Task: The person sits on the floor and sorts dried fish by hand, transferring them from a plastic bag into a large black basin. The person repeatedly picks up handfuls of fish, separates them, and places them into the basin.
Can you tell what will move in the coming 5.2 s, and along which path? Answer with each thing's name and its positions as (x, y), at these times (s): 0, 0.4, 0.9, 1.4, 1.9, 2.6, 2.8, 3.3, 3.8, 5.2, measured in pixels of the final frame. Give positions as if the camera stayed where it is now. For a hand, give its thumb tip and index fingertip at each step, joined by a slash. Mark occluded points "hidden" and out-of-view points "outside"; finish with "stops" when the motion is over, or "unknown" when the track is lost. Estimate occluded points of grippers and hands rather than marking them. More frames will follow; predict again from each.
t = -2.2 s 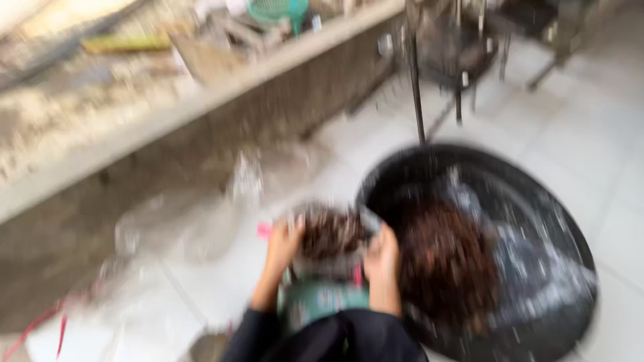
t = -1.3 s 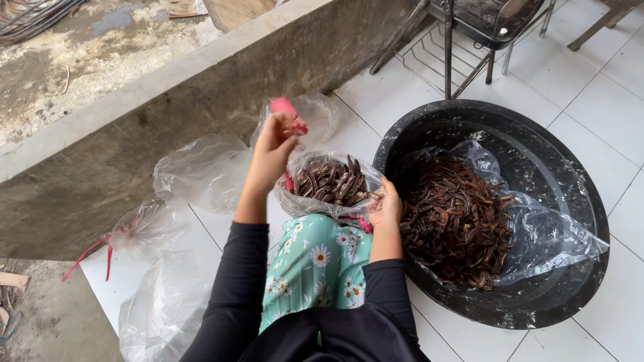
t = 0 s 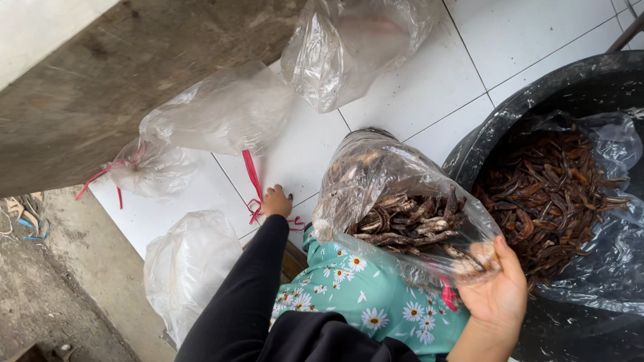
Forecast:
clear plastic bag of dried fish: (402, 211) (398, 219) (383, 230) (353, 237) (353, 243) stops
single dried fish: (287, 204) (288, 195) (326, 196) (312, 200) (349, 192) (320, 239) hidden hidden hidden hidden
handful of dried fish: hidden hidden hidden hidden hidden (394, 226) (373, 221) (476, 265) (457, 280) (457, 289)
left hand: (290, 195)/(279, 188) (288, 191)/(285, 191) (336, 224)/(319, 185) (321, 206)/(307, 191) (331, 196)/(345, 180) (320, 225)/(330, 212) (364, 237)/(373, 220) (478, 274)/(483, 267) (460, 283)/(478, 281) (462, 309)/(474, 299)
right hand: (501, 237)/(499, 252) (487, 241)/(479, 244) (438, 252)/(447, 266) (372, 248)/(353, 227) (373, 249)/(372, 241) (390, 243)/(395, 230) (372, 243)/(390, 233) (490, 301)/(495, 291) (540, 325)/(542, 317) (480, 284)/(483, 275)

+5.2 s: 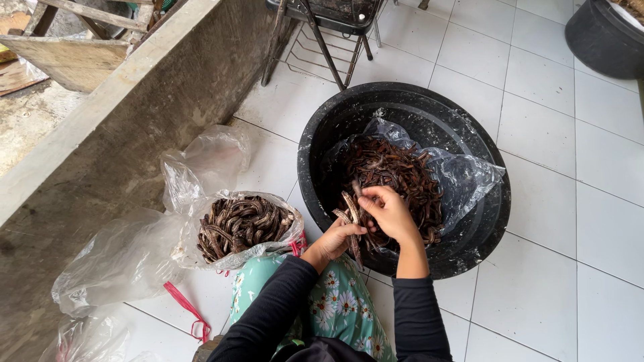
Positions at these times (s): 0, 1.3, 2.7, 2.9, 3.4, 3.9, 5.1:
left hand: (364, 229)/(370, 215) (347, 210)/(355, 209) (363, 231)/(365, 212) (362, 225)/(363, 209) (356, 221)/(356, 204) (361, 220)/(360, 205) (362, 221)/(359, 203)
right hand: (361, 200)/(362, 192) (352, 229)/(352, 216) (392, 193)/(404, 174) (367, 216)/(369, 213) (389, 197)/(401, 180) (396, 193)/(396, 185) (369, 222)/(366, 216)

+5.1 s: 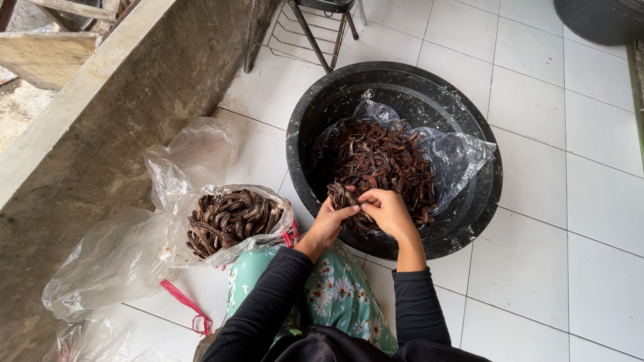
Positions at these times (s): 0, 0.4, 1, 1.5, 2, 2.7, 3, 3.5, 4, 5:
left hand: (356, 206)/(352, 188) (351, 200)/(351, 194) (350, 199)/(348, 192) (334, 189)/(341, 187) (341, 199)/(337, 182) (352, 199)/(347, 182) (349, 200)/(345, 188) (331, 188)/(350, 184) (335, 189)/(354, 185) (327, 189)/(336, 184)
right hand: (363, 206)/(359, 201) (361, 199)/(361, 195) (370, 192)/(378, 163) (342, 228)/(342, 208) (356, 217)/(358, 194) (365, 199)/(364, 193) (380, 181)/(380, 169) (355, 207)/(358, 189) (351, 199)/(356, 188) (359, 199)/(359, 193)

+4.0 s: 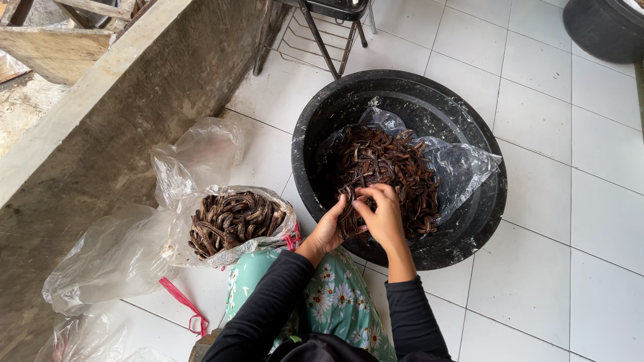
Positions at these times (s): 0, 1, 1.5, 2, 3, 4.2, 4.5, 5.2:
clear plastic bag of dried fish: (238, 224) (238, 224) (238, 224) (238, 224) (244, 225) (263, 204) (257, 207) (256, 222)
handful of dried fish: (350, 211) (338, 206) (340, 203) (353, 209) hidden hidden hidden hidden
left hand: (341, 194)/(360, 191) (333, 194)/(342, 189) (341, 198)/(345, 190) (336, 194)/(351, 186) (198, 246)/(198, 258) (281, 243)/(270, 258) (288, 251)/(265, 260) (231, 224)/(239, 205)
right hand: (357, 205)/(362, 194) (364, 205)/(365, 199) (369, 198)/(376, 186) (362, 202)/(380, 182) (299, 208)/(311, 216) (299, 133)/(299, 140) (303, 163)/(311, 174) (293, 208)/(291, 191)

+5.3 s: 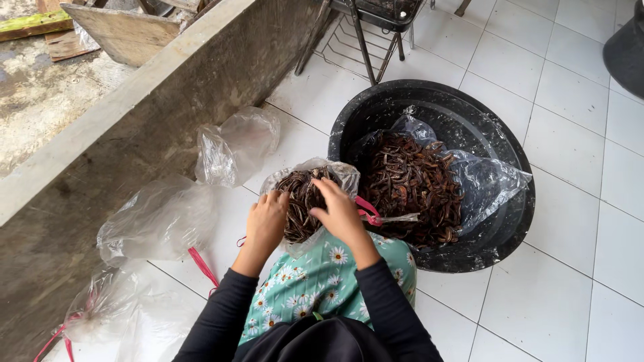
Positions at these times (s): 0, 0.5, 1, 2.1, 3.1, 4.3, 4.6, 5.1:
handful of dried fish: hidden (305, 191) (384, 166) (423, 150) (426, 146) (432, 153) (416, 144) (424, 151)
left hand: (278, 210)/(285, 190) (286, 210)/(283, 182) (373, 157)/(366, 139) (428, 147)/(435, 148) (432, 154)/(429, 141) (441, 165)/(440, 143) (429, 154)/(422, 141) (435, 155)/(429, 146)
right hand: (311, 209)/(316, 178) (298, 221)/(300, 192) (384, 174)/(390, 155) (450, 161)/(455, 160) (424, 171)/(440, 154) (449, 165)/(448, 162) (466, 166)/(481, 163) (449, 162)/(455, 156)

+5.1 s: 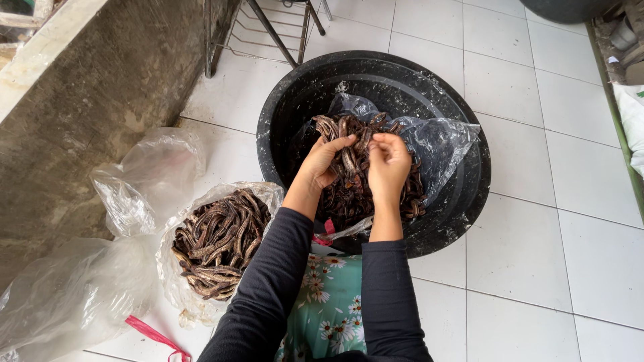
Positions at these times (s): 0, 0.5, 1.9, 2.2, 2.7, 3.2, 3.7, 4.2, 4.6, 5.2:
handful of dried fish: (340, 138) (331, 132) (317, 127) (331, 135) (317, 129) (329, 129) (324, 127) (293, 122) (317, 124) (316, 120)
left hand: (352, 139)/(345, 130) (343, 130)/(338, 122) (336, 138)/(326, 118) (347, 155)/(341, 127) (337, 137)/(326, 122) (344, 145)/(337, 126) (345, 136)/(335, 116) (311, 121)/(293, 105) (323, 118)/(326, 112) (323, 121)/(331, 114)
right hand: (369, 142)/(374, 134) (345, 153)/(350, 141) (376, 146)/(391, 127) (380, 137)/(385, 128) (366, 141)/(371, 132) (348, 147)/(352, 140) (347, 151)/(348, 148) (393, 139)/(398, 135) (356, 145)/(371, 127) (368, 138)/(378, 125)

